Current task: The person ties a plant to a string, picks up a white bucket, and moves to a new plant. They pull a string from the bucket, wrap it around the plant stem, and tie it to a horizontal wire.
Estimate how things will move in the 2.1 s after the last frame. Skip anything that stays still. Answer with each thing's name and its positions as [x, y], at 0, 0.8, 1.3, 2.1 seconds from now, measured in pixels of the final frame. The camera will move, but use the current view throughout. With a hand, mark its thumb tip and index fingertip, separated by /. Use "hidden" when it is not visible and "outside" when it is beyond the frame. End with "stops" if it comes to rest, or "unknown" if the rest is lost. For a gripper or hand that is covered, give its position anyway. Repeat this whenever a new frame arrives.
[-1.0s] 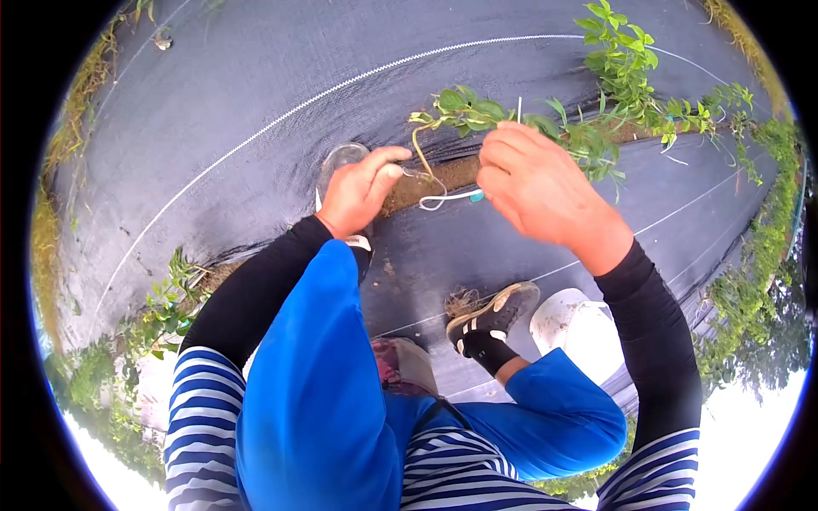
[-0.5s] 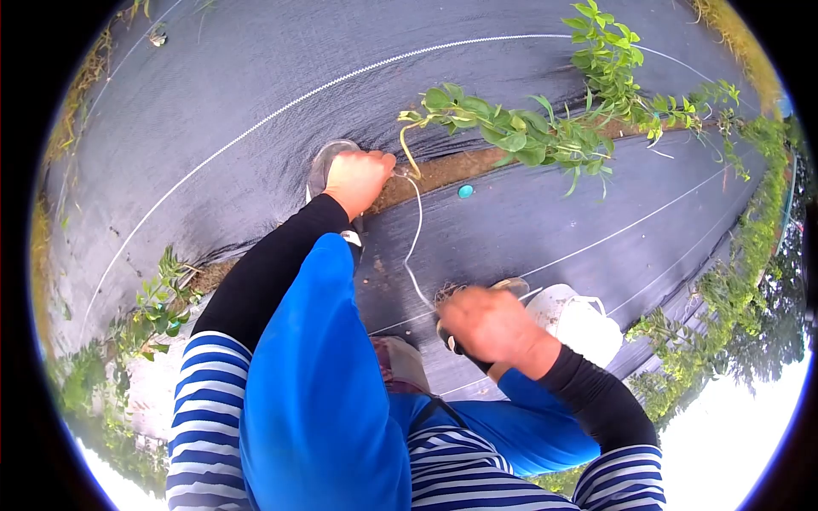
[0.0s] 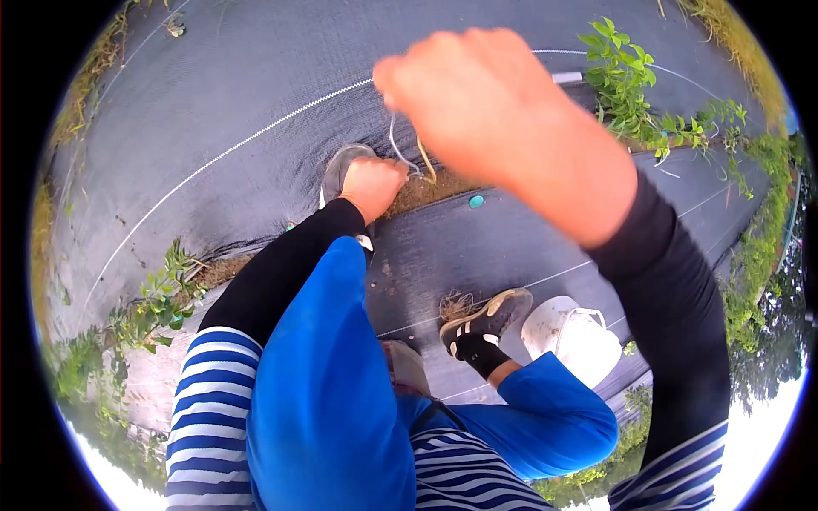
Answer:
white string: [392, 135] [432, 83] [450, 86] [477, 209]
leafy plant with a bent yellowish stem: [510, 136] [510, 136] [502, 148] [496, 179]
left hand: [402, 176]/[395, 176] [406, 178]/[395, 177] [430, 183]/[433, 181] [398, 181]/[394, 172]
right hand: [416, 103]/[415, 95] [481, 18]/[483, 21] [502, 39]/[508, 41] [546, 231]/[539, 236]

